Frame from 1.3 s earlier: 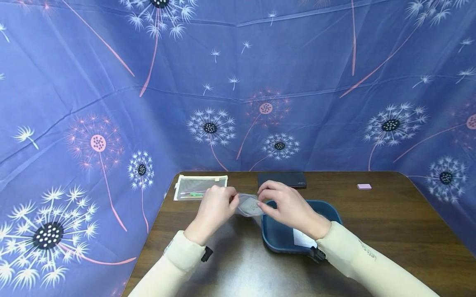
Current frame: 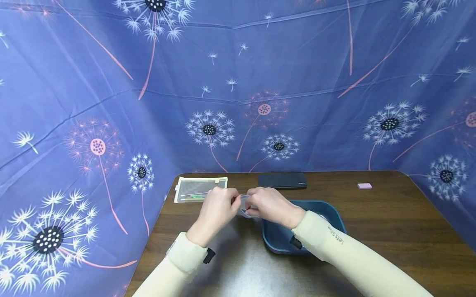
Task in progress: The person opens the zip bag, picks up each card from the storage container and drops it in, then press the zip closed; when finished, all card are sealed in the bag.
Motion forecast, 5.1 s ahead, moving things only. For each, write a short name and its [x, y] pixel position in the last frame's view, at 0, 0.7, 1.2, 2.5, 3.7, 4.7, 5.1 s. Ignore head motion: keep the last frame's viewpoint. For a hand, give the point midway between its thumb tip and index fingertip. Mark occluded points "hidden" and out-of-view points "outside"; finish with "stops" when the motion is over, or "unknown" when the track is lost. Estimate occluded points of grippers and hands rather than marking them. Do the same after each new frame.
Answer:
white paper card with writing: [301, 236] [301, 236] [301, 236] [303, 230] [306, 226] [273, 194] [254, 200]
right hand: [252, 214] [260, 206] [286, 203] [309, 233] [314, 219] [291, 192] [274, 197]

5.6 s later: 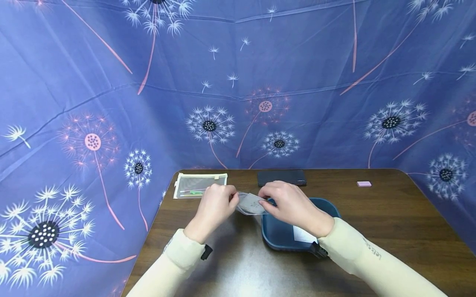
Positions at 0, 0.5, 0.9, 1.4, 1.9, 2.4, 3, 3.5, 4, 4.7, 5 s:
right hand: [264, 204] [255, 206] [254, 204] [253, 208] [255, 206] [257, 205] [262, 203] [254, 208] [252, 210] [260, 204] [281, 198]

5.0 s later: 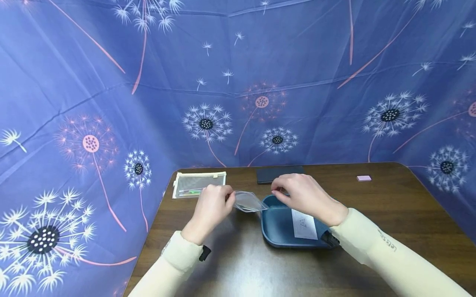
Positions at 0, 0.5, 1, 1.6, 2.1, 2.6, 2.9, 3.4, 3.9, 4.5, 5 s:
white paper card with writing: [304, 225] [304, 225] [300, 225] [303, 225] [305, 224] [287, 209] hidden hidden [242, 210] stops
right hand: [278, 195] [302, 205] [308, 224] [309, 222] [312, 212] [309, 205] [303, 188] [278, 196] [265, 206] [259, 202] [261, 203]

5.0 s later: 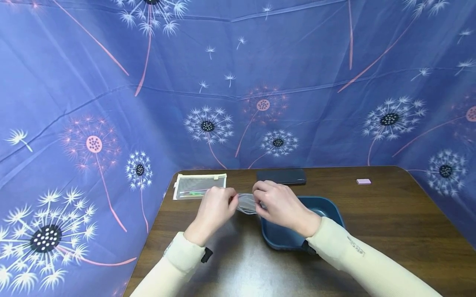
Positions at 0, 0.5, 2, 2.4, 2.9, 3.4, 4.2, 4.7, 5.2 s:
clear plastic zip bag: [246, 209] [245, 209] [244, 207] [241, 207] [238, 214] [234, 217] [226, 219] stops
left hand: [239, 201] [240, 200] [234, 199] [232, 199] [231, 201] [232, 203] [227, 207] stops
right hand: [261, 204] [255, 207] [259, 202] [257, 207] [256, 204] [240, 203] [228, 204] stops

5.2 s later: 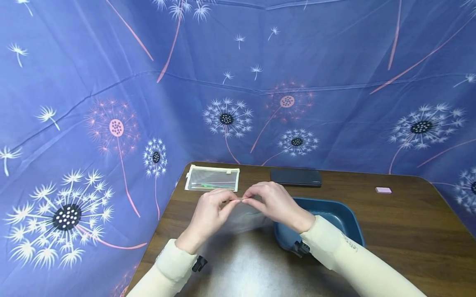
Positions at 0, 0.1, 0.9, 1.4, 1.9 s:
clear plastic zip bag: [242, 217] [242, 217] [244, 215] [243, 213] [243, 196]
left hand: [243, 204] [242, 204] [231, 203] [228, 202] [230, 189]
right hand: [247, 203] [249, 203] [266, 202] [268, 202] [271, 191]

